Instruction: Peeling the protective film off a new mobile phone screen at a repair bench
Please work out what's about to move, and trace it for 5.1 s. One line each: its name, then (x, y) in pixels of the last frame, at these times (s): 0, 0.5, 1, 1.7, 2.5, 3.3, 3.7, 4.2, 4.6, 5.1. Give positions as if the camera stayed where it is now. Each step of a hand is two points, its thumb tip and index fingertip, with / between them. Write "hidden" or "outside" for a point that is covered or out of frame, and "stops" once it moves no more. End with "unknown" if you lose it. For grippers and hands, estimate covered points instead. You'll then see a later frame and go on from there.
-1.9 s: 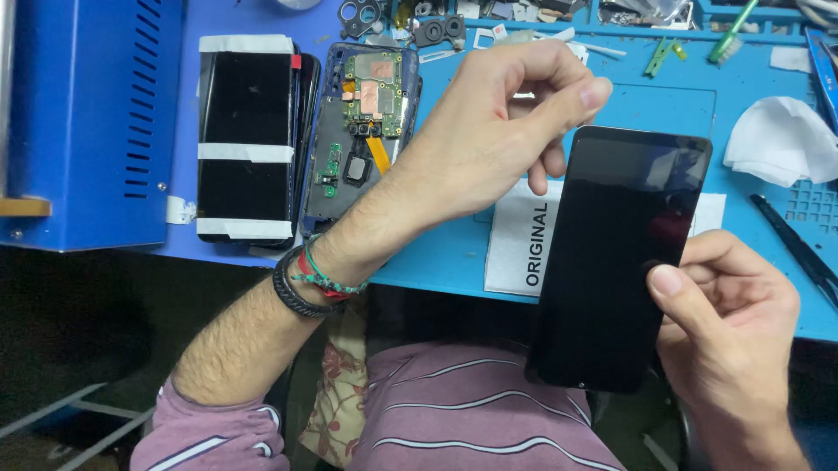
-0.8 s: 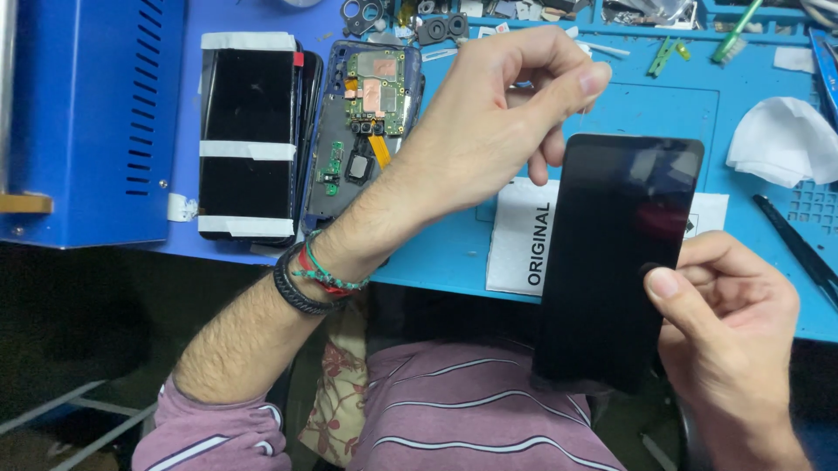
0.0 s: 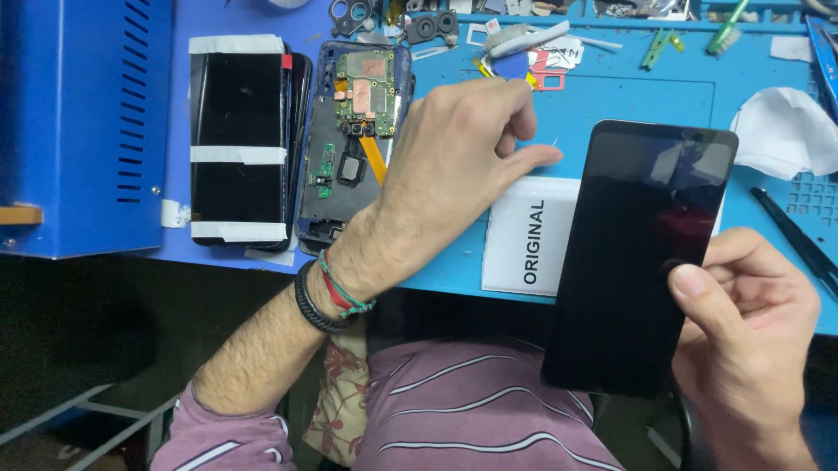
black phone screen panel: (639, 258) (644, 245) (643, 242) (643, 238) (637, 238) (634, 238) (633, 238) (632, 238) stops
left hand: (556, 164)/(514, 140) (586, 188)/(580, 183) (591, 182)/(583, 178) (589, 172)/(582, 173) (585, 168)/(577, 168) (586, 172)/(576, 167) (585, 172)/(577, 166) (582, 169)/(576, 165) stops
right hand: (679, 272)/(707, 274) (681, 258)/(712, 252) (676, 257)/(707, 266) (681, 257)/(700, 267) (676, 254)/(700, 258) (671, 254)/(697, 262) (667, 255)/(694, 259) stops

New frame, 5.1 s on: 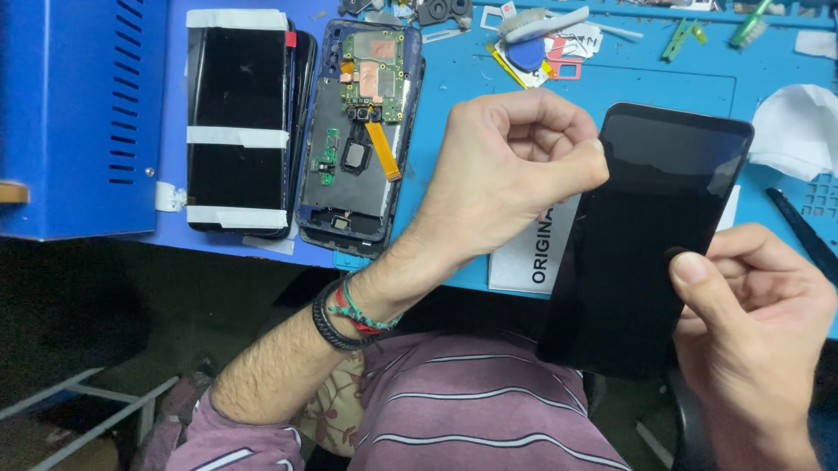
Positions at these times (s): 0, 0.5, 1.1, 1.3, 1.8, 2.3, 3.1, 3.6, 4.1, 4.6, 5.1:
left hand: (602, 158)/(596, 154) (600, 156)/(593, 153) (599, 151)/(593, 151) (600, 150)/(596, 153) (602, 161)/(596, 160) (603, 171)/(594, 168) (601, 158)/(596, 157) (598, 155)/(593, 161) (593, 144)/(590, 154) (593, 142)/(590, 147) (589, 146)/(579, 156)

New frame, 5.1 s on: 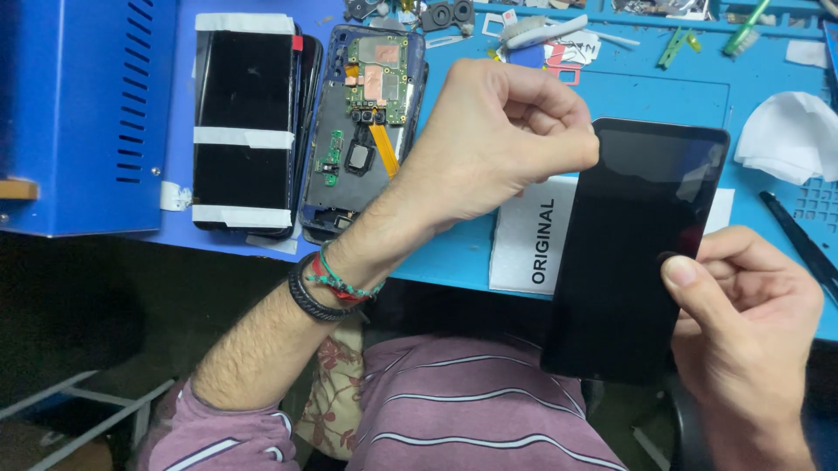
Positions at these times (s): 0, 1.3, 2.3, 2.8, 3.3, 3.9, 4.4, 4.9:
left hand: (588, 147)/(578, 156) (588, 144)/(587, 159) (589, 137)/(594, 153) (580, 152)/(578, 169) (585, 153)/(581, 167) (590, 152)/(588, 165) (594, 152)/(574, 167) (593, 151)/(597, 160)

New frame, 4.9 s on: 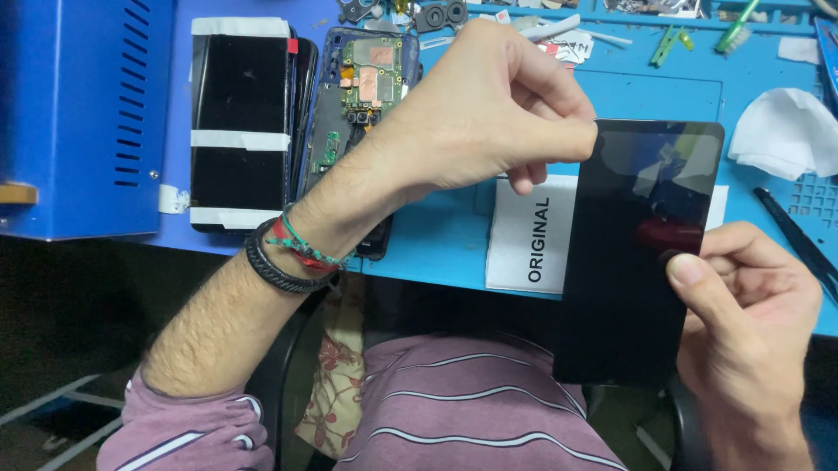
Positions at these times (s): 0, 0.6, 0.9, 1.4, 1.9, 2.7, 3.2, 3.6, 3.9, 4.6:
black phone screen panel: (638, 253) (640, 250) (639, 249) (638, 249) (640, 248) (642, 236) stops
left hand: (586, 148)/(590, 157) (592, 145)/(573, 159) (601, 145)/(587, 154) (592, 139)/(591, 151) (593, 126)/(597, 144) (603, 172)/(560, 175) (602, 176)/(545, 182) (608, 166)/(547, 174) (615, 161)/(553, 171) (610, 156)/(540, 165)
right hand: (674, 261)/(692, 260) (675, 258)/(694, 260) (675, 257)/(695, 262) (674, 254)/(692, 261) (673, 258)/(696, 260) (670, 247)/(699, 247) (672, 247)/(700, 244) (669, 246)/(696, 247) (668, 246)/(693, 252) (672, 247)/(698, 246)

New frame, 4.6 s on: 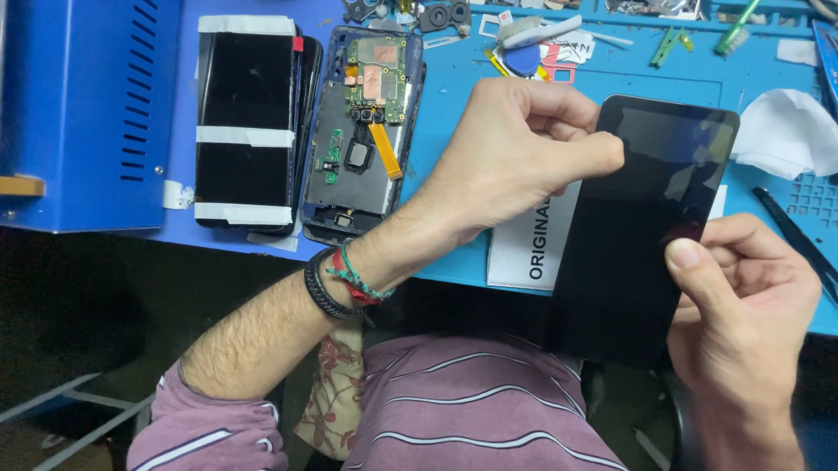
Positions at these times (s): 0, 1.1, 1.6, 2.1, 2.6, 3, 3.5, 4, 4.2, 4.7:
black phone screen panel: (640, 232) (634, 232) (635, 234) (635, 235) (633, 237) (632, 242) (630, 246) stops
left hand: (611, 152)/(543, 160) (608, 142)/(541, 154) (610, 145)/(548, 158) (606, 140)/(551, 160) (605, 146)/(543, 155) (604, 146)/(583, 158) (595, 144)/(586, 149) (582, 138)/(586, 151) (590, 140)/(589, 151) (595, 142)/(591, 152)
right hand: (672, 245)/(697, 244) (666, 242)/(689, 248) (666, 246)/(689, 250) (665, 246)/(689, 249) (666, 248)/(690, 251) (668, 249)/(687, 249) (661, 256)/(682, 249) (663, 254)/(684, 251) stops

